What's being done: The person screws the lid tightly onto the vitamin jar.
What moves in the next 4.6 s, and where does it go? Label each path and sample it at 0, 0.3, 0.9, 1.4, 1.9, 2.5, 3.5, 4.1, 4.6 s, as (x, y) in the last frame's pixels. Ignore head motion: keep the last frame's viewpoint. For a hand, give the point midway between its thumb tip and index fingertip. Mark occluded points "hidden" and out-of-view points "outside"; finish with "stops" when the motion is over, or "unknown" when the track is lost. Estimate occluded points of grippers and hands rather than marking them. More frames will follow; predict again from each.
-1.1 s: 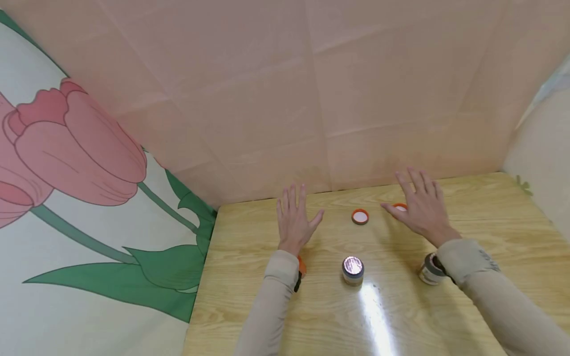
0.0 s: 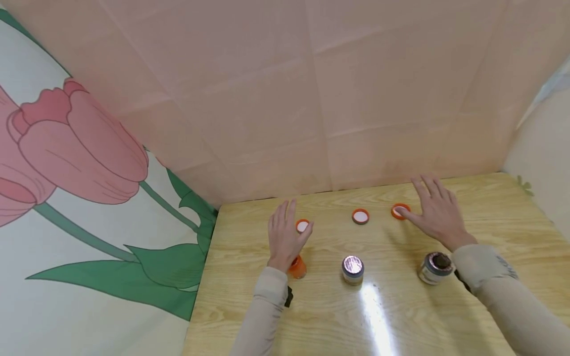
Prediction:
left hand: (314, 211) (311, 217) (305, 233) (304, 245) (303, 253) (305, 254) (307, 258) stops
right hand: (416, 193) (417, 195) (417, 201) (420, 203) (423, 205) (424, 210) (414, 212) (411, 212) (408, 213)

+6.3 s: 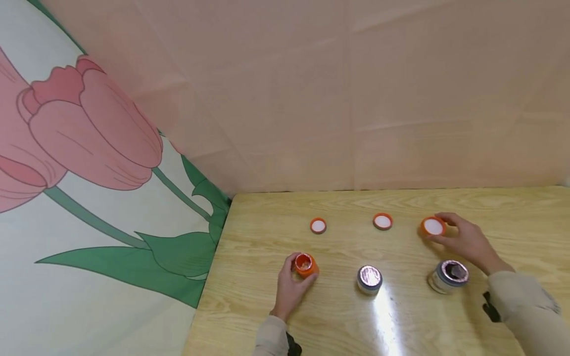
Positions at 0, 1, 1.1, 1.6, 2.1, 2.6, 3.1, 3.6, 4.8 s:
orange vitamin jar: (306, 266) (317, 277) (319, 278) (323, 286) (328, 293) (336, 300) (348, 310) (356, 316) (368, 321)
large orange screw lid: (433, 227) (466, 239) (468, 241) (476, 254) (472, 278) (458, 305) (440, 320) (431, 327) (426, 328)
left hand: (320, 263) (332, 275) (333, 277) (337, 285) (343, 292) (351, 300) (363, 310) (372, 317) (385, 323)
right hand: (443, 228) (478, 240) (480, 240) (488, 253) (486, 280) (472, 308) (454, 324) (445, 333) (439, 332)

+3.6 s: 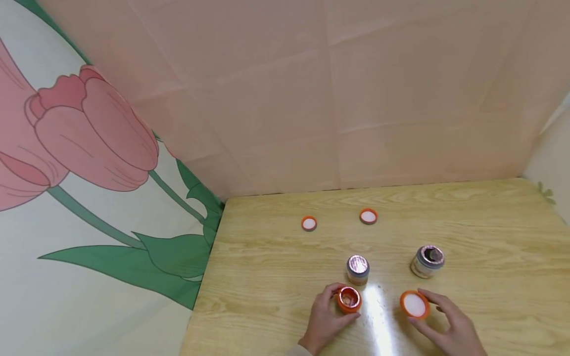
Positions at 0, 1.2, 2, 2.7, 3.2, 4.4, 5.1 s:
orange vitamin jar: (348, 301) (359, 304) stops
large orange screw lid: (414, 305) (409, 305) (403, 297) (396, 299) (391, 299) (383, 299) (370, 300)
left hand: (363, 301) (374, 305) (374, 304) (376, 304) stops
right hand: (426, 308) (421, 308) (414, 302) (405, 301) (399, 302) (392, 302) (377, 303)

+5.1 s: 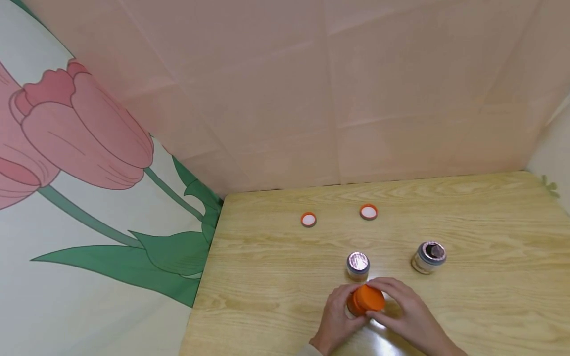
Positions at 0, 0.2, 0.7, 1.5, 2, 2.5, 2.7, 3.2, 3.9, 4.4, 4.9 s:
large orange screw lid: (371, 298) (369, 298) (376, 301) (387, 304) stops
right hand: (377, 301) (376, 301) (384, 303) (392, 305) (391, 305) (391, 304) (391, 305) (390, 302) (393, 311) (389, 303) (392, 310)

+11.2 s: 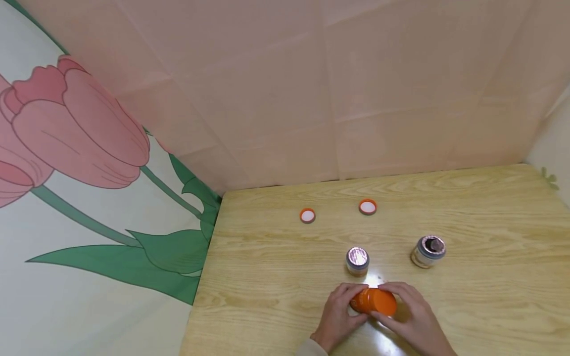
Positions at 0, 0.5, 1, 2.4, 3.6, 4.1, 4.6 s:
orange vitamin jar: (362, 301) (361, 300) (356, 300) (287, 264) (258, 251) stops
large orange screw lid: (384, 303) (382, 301) (369, 298) (286, 257) (252, 245) stops
left hand: (380, 300) (380, 302) (375, 299) (301, 262) (271, 252) (267, 252) (267, 261)
right hand: (387, 304) (386, 302) (392, 299) (398, 298) stops

